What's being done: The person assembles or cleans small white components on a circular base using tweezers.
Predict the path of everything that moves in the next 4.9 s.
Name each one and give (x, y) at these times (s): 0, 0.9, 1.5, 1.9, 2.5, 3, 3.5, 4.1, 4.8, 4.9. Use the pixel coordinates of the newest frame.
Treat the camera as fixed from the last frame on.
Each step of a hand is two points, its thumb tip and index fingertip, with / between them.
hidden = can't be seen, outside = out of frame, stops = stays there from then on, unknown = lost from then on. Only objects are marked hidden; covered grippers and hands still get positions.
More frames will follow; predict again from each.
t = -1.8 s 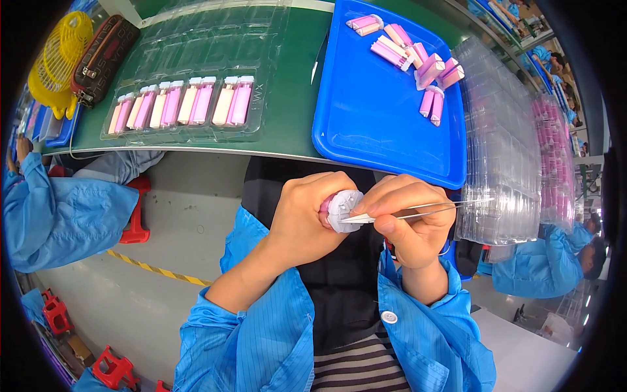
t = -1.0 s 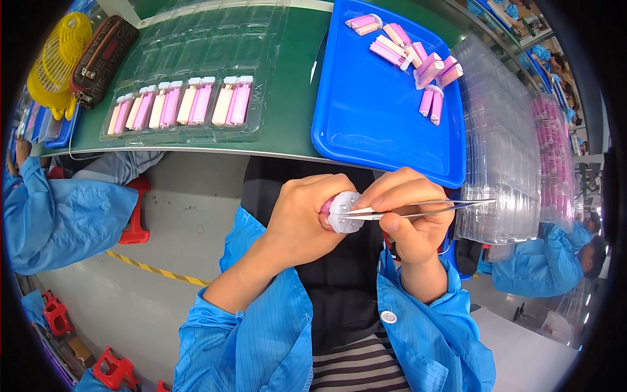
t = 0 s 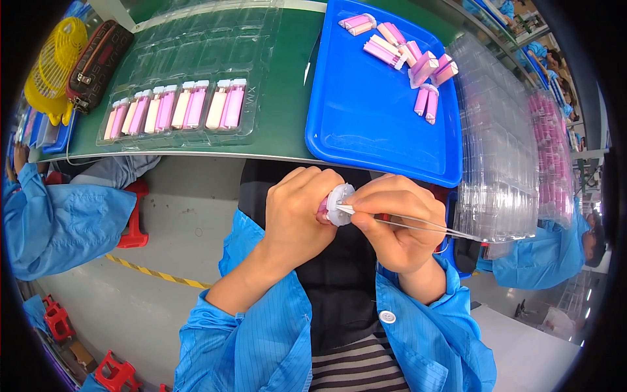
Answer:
white-tipped metal tweezers: (407, 222) (407, 202) (408, 213) (414, 199) (410, 201) (407, 209) (409, 199) (408, 202) (410, 203) (410, 208)
round pink and cream bundle with white circular base: (336, 205) (330, 206) (331, 206) (330, 209) (331, 211) (332, 209) (323, 209) stops
left hand: (343, 199)/(337, 191) (341, 192)/(333, 185) (339, 195)/(334, 185) (341, 198)/(335, 189) (343, 201)/(337, 192) (341, 194)/(333, 187) (331, 177)/(322, 180) (330, 177)/(322, 180) (332, 178)/(322, 181) (332, 183)/(323, 179)
right hand: (347, 217)/(355, 204) (369, 205)/(369, 196) (350, 211)/(359, 199) (380, 205)/(375, 190) (362, 203)/(368, 190) (352, 206)/(362, 193) (375, 200)/(369, 187) (367, 199)/(366, 190) (368, 199)/(368, 194) (355, 204)/(364, 194)

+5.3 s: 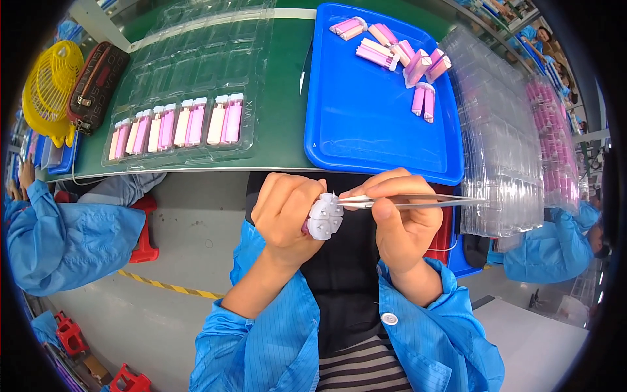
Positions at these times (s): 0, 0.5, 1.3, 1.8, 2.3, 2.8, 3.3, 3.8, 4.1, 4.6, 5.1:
white-tipped metal tweezers: (409, 201) (406, 196) (406, 205) (406, 218) (415, 201) (414, 202) (413, 198) (412, 198) (409, 197) (414, 211) (445, 173)
round pink and cream bundle with white circular base: (322, 216) (322, 221) (323, 220) (324, 220) (318, 217) (320, 218) (323, 219) (319, 218) (319, 219) (322, 220) (305, 206)
right hand: (367, 203)/(370, 192) (377, 196)/(367, 189) (371, 205)/(367, 200) (344, 209)/(352, 201) (374, 204)/(370, 194) (360, 207)/(365, 196) (360, 201)/(364, 190) (359, 208)/(364, 194) (367, 201)/(366, 188) (366, 207)/(367, 201) (435, 171)/(426, 154)

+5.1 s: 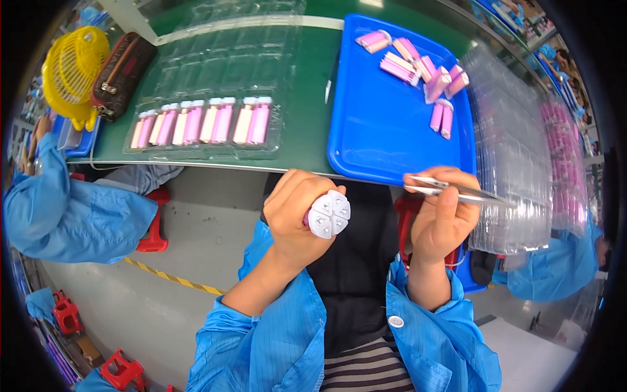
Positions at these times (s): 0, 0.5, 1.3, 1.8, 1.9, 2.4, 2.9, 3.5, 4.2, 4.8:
white-tipped metal tweezers: (458, 193) (477, 184) (447, 149) (431, 133) (433, 132) (484, 159) (430, 148) (455, 132) (444, 210) (429, 225)
round pink and cream bundle with white circular base: (326, 214) (153, 100) (153, 69) (182, 81) (179, 82) (175, 82) stops
pink and cream half bundle with white cap: (442, 118) (442, 118) (438, 111) (443, 124) (443, 125) (445, 144) (422, 157) (407, 133) (397, 158) (374, 185)
pink and cream half bundle with white cap: (437, 84) (437, 84) (437, 84) (437, 84) (437, 84) (437, 84) (436, 94) (405, 137) (392, 167) (367, 197)
left hand: (343, 191)/(332, 189) (181, 103)/(158, 105) (169, 58)/(150, 58) (190, 65)/(175, 67) (185, 61)/(171, 61) (190, 40)/(177, 29) (421, 100)/(446, 89) (413, 158)/(413, 122) (403, 189)/(375, 125) (361, 188)/(385, 159)
right hand: (449, 190)/(442, 174) (459, 175)/(457, 165) (446, 131)/(443, 118) (433, 139)/(446, 110) (439, 139)/(448, 110) (466, 145)/(456, 129) (435, 149)/(431, 145) (431, 126)/(409, 127) (402, 192)/(417, 161) (376, 219)/(396, 189)

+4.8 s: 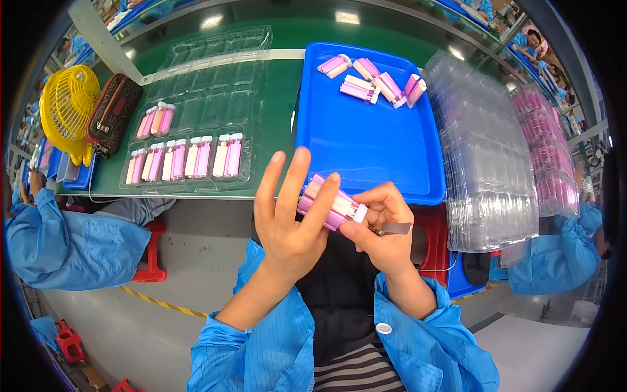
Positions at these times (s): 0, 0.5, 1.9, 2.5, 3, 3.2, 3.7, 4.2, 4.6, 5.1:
white-tipped metal tweezers: (392, 229) (414, 232) (379, 239) (383, 240) (383, 229) (382, 230) (382, 233) (385, 235) (386, 238) (385, 233)
pink and cream half bundle with white cap: (336, 199) (326, 233) (331, 243) (331, 244) (332, 239) (331, 239) (332, 239) (333, 241) stops
pink and cream half bundle with white cap: (327, 211) (310, 241) (328, 257) (328, 258) (329, 254) (329, 254) (330, 254) (330, 257) stops
left hand: (326, 203)/(338, 174) (342, 219)/(325, 216) (350, 271)/(346, 249) (352, 270)/(346, 251) (349, 260)/(342, 244) (350, 260)/(341, 245) (347, 257)/(341, 243) (346, 263)/(342, 247) (346, 266)/(345, 248) (348, 259)/(343, 246)
right hand: (340, 230)/(355, 200) (437, 211)/(373, 211) (336, 267)/(337, 250) (338, 265)/(340, 253) (346, 245)/(344, 235) (342, 246)/(341, 238) (335, 251)/(337, 242) (345, 254)/(344, 239) (343, 259)/(344, 241) (342, 250)/(343, 240)

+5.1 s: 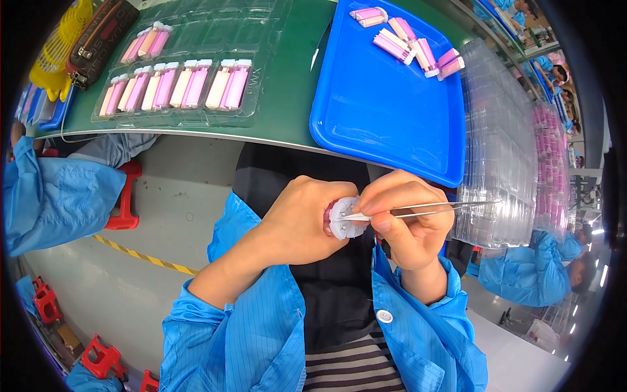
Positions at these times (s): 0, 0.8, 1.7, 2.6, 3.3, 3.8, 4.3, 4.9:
white-tipped metal tweezers: (418, 210) (426, 220) (420, 210) (417, 212) (415, 213) (416, 212) (417, 211) (415, 217)
pink and cream half bundle with white cap: (344, 210) (344, 187) stops
pink and cream half bundle with white cap: (341, 227) (335, 208) stops
left hand: (357, 230)/(354, 214) (350, 184)/(342, 177) (354, 182)/(342, 179) (354, 187)/(340, 178) (354, 191)/(339, 180) stops
right hand: (363, 221)/(367, 209) (377, 217)/(382, 199) (369, 208)/(374, 196) (370, 208)/(371, 196) (364, 214)/(367, 197) (371, 211)/(371, 196) (365, 208)/(370, 196) (359, 212)/(367, 200)

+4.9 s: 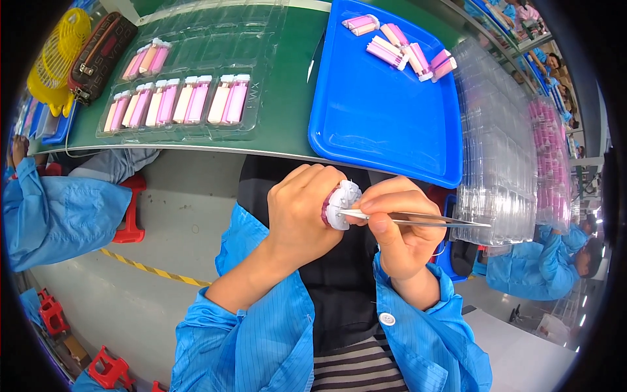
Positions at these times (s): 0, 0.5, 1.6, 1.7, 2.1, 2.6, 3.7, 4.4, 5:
white-tipped metal tweezers: (413, 220) (417, 222) (418, 219) (418, 217) (419, 215) (412, 224) (418, 202) (424, 210) (411, 219)
left hand: (355, 201)/(341, 190) (351, 207)/(343, 197) (352, 210)/(345, 200) (353, 209)/(345, 199) (357, 208)/(347, 198) (350, 199)/(340, 191) (348, 193)/(336, 186) (352, 197)/(338, 192) (341, 192)/(330, 186)
right hand: (358, 217)/(366, 205) (366, 226)/(373, 206) (369, 225)/(375, 207) (368, 224)/(374, 207) (369, 220)/(373, 206) (355, 219)/(360, 207) (378, 203)/(376, 195) (376, 208)/(379, 202) (349, 204)/(353, 196)

